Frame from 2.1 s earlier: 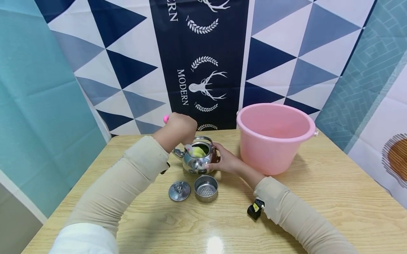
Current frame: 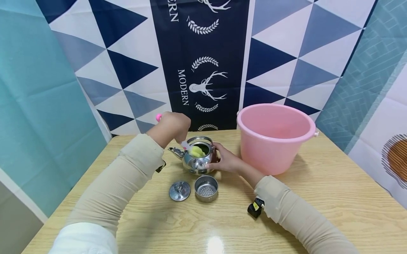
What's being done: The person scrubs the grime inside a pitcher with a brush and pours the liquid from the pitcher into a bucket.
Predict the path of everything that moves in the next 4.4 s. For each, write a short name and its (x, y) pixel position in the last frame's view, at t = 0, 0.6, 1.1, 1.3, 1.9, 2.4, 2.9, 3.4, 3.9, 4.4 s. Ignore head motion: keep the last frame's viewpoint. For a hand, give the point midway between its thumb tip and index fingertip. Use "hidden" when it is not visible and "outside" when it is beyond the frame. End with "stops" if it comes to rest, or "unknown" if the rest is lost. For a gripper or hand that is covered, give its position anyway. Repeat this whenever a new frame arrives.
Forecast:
pink-handled yellow sponge brush: (184, 144) (187, 141) (192, 146) (189, 147) (185, 144) (187, 142) (192, 140) (191, 146) (188, 145) (188, 141)
left hand: (184, 137) (188, 133) (192, 146) (189, 147) (184, 138) (186, 134) (194, 135) (193, 141) (190, 137) (191, 132)

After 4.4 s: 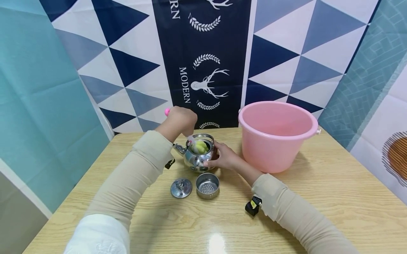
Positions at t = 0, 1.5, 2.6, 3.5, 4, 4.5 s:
pink-handled yellow sponge brush: (189, 139) (194, 144) (202, 141) (193, 145) (189, 139) (196, 138)
left hand: (192, 130) (196, 137) (206, 136) (197, 137) (192, 130) (199, 131)

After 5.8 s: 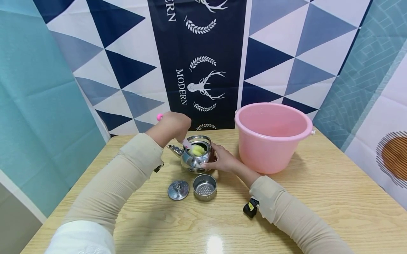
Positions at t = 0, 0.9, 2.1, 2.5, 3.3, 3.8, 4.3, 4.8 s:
pink-handled yellow sponge brush: (186, 143) (185, 138) (181, 135) (179, 135) (175, 136) (171, 138) (167, 141) (166, 143)
left hand: (186, 139) (186, 137) (180, 135) (178, 135) (174, 137) (168, 140) (167, 144) (164, 147)

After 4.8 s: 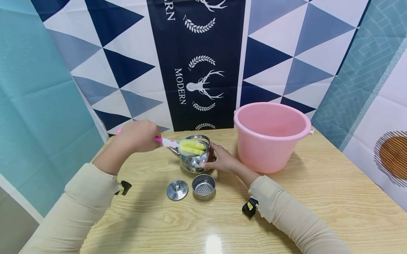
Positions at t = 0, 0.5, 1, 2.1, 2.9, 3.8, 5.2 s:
pink-handled yellow sponge brush: (165, 143) (161, 143) (157, 148) (156, 155) (140, 158) (114, 170) (116, 179)
left hand: (163, 146) (159, 148) (160, 151) (157, 158) (142, 162) (115, 175) (116, 184)

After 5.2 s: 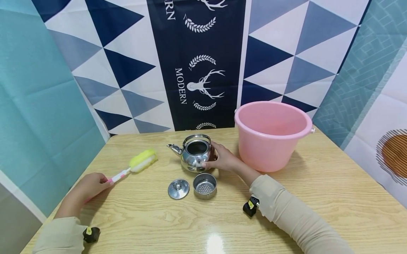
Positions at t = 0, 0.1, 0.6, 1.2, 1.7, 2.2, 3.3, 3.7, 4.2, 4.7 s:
left hand: (117, 184) (117, 184) (123, 173) (152, 164) (163, 161) (172, 156) (183, 148) (187, 149) stops

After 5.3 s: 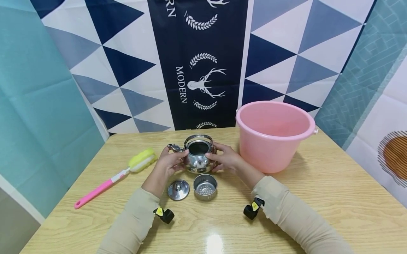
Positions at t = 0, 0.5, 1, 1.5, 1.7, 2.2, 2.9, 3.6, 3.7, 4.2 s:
stainless steel teapot: (198, 155) (198, 152) (198, 149) (202, 142) (205, 137) (216, 123) (230, 107) (245, 100) (246, 100) (251, 98)
left hand: (190, 149) (189, 148) (187, 143) (190, 135) (192, 131) (207, 118) (215, 96) (224, 84) (226, 85) (233, 85)
right hand: (215, 148) (216, 146) (215, 141) (220, 132) (224, 127) (236, 114) (249, 99) (264, 93) (265, 93) (269, 91)

